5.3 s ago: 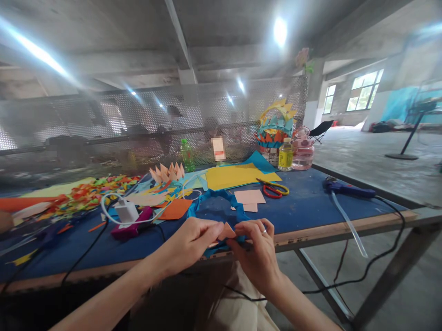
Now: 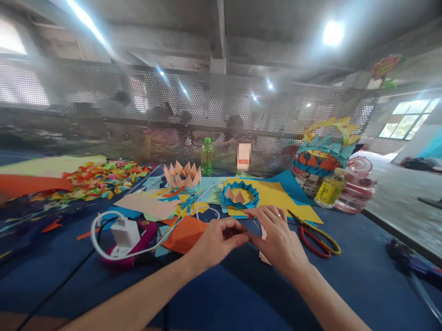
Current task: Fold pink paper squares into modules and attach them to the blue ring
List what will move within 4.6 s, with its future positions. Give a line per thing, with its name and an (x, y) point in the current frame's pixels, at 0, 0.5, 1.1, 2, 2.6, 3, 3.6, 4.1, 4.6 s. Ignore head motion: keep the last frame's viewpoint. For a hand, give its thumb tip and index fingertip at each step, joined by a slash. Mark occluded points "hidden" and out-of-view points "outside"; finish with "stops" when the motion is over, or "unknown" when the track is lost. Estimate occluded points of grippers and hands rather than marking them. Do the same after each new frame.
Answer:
pink paper square: (282, 258) (282, 258) (282, 258) (282, 258) (282, 258) (282, 258) (270, 246) (272, 242) (276, 247)
stack of pink paper squares: (264, 255) (264, 255) (264, 255) (264, 255) (264, 255) (264, 255) (273, 253) (274, 250) (277, 253)
left hand: (251, 239)/(247, 238) (248, 241)/(235, 237) (242, 222)/(237, 224) (243, 227)/(239, 228) (238, 225)/(236, 224) (236, 222)/(235, 222) (238, 225)/(236, 225) (239, 228)/(237, 227) (239, 228)/(237, 228)
right hand: (247, 224)/(244, 215) (241, 231)/(241, 221) (247, 223)/(257, 230) (264, 219)/(262, 226) (251, 219)/(253, 211) (252, 234)/(253, 240) (271, 264)/(257, 242) (282, 256)/(271, 249) (284, 235)/(269, 233)

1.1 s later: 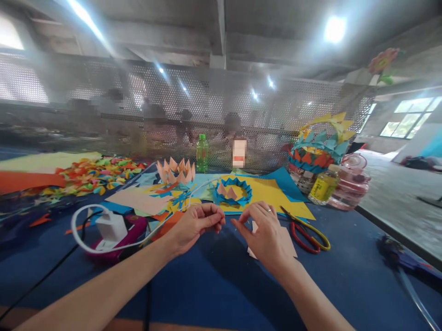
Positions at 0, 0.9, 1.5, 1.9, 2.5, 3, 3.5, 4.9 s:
pink paper square: (285, 242) (285, 242) (285, 242) (285, 242) (257, 242) (261, 238) (265, 243) (239, 235)
stack of pink paper squares: (276, 245) (276, 245) (276, 245) (276, 245) (260, 246) (264, 245) (265, 247) (241, 242)
right hand: (235, 218)/(244, 225) (254, 215)/(253, 222) (242, 215)/(245, 207) (240, 229)/(241, 236) (255, 258)/(243, 237) (269, 251)/(260, 244) (272, 231)/(259, 229) (245, 252)/(239, 232)

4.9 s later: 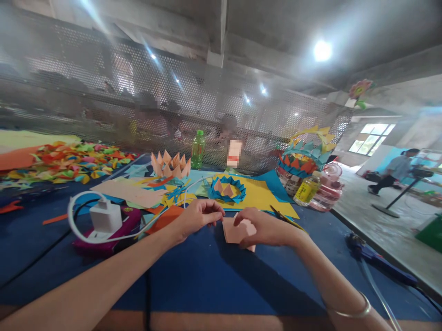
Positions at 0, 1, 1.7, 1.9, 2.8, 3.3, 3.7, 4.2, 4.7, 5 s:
pink paper square: (236, 230) (241, 234) (226, 213) (226, 215) (230, 215) (229, 216) (229, 220) (229, 223) (232, 216) (226, 214)
stack of pink paper squares: (240, 234) (258, 254) stops
left hand: (226, 216)/(224, 217) (235, 219)/(228, 231) (228, 222)/(226, 216) (227, 223)/(228, 217) (234, 218)/(230, 209) (233, 219)/(229, 209) (233, 223)/(229, 215) (228, 233)/(227, 231) (235, 230)/(227, 232) (231, 224)/(223, 224)
right hand: (242, 245)/(236, 227) (236, 220)/(238, 224) (250, 211)/(239, 205) (237, 218)/(235, 212) (240, 208)/(246, 211) (240, 208)/(239, 212) (235, 212)/(238, 217) (232, 218)/(236, 223) (227, 223)/(233, 213) (234, 215)/(237, 203)

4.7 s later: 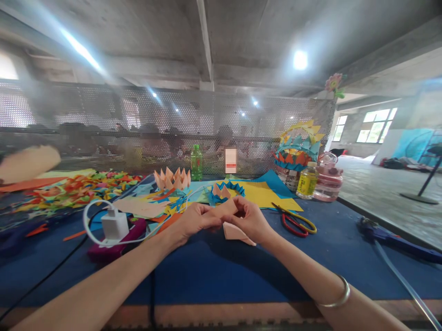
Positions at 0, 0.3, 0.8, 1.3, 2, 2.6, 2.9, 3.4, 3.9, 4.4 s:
pink paper square: (224, 210) (219, 209) (220, 211) (225, 206) (222, 208) (226, 205) (230, 202) (224, 206) (220, 201) (225, 205)
left hand: (228, 221)/(222, 226) (225, 218)/(219, 220) (226, 221)/(220, 225) (225, 216)/(218, 222) (227, 217)/(222, 220) (225, 218)/(219, 219) (223, 216)/(216, 219) (225, 211)/(221, 215) (222, 210)/(214, 216) (221, 200)/(223, 207)
right hand: (221, 217)/(227, 209) (227, 209)/(231, 200) (225, 212)/(228, 213) (228, 209)/(234, 213) (227, 210)/(232, 214) (231, 206)/(241, 213) (236, 202)/(245, 209) (230, 208)/(238, 215) (238, 199)/(240, 204) (233, 209)/(233, 197)

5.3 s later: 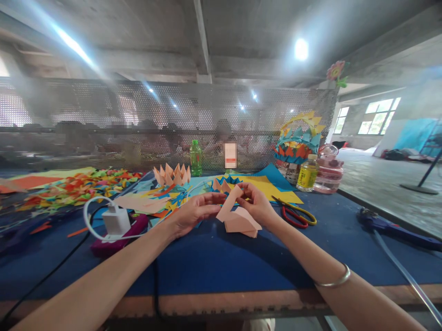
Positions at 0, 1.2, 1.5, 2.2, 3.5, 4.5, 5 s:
pink paper square: (229, 203) (219, 198) stops
left hand: (224, 209)/(228, 198) (221, 213)/(220, 209) (221, 212)/(222, 206) (226, 217)/(229, 206) (224, 210)/(221, 202) (225, 212)/(223, 206) (227, 213)/(222, 207)
right hand: (234, 198)/(235, 188) (230, 211)/(216, 206) (224, 211)/(221, 211) (226, 208)/(230, 212) (220, 206)/(225, 203) (223, 208)/(226, 212) (226, 205)/(224, 211)

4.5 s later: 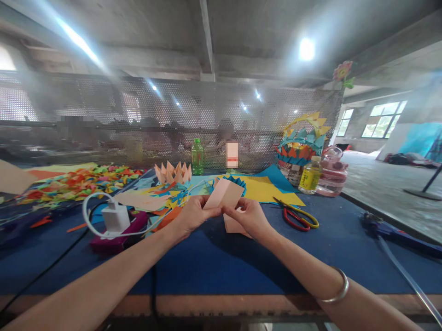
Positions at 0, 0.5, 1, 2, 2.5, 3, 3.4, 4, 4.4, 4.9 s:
left hand: (226, 212)/(223, 206) (228, 213)/(223, 207) (226, 211)/(222, 204) (227, 218)/(223, 211) (225, 217)/(222, 191) (214, 206)/(229, 205) (221, 213)/(229, 213) (226, 207)/(221, 207) stops
right hand: (223, 207)/(227, 212) (227, 205)/(224, 211) (222, 207)/(223, 211) (230, 199)/(230, 210) (230, 199)/(230, 206) (229, 203)/(231, 209) (227, 203)/(233, 206) (222, 209)/(225, 209) stops

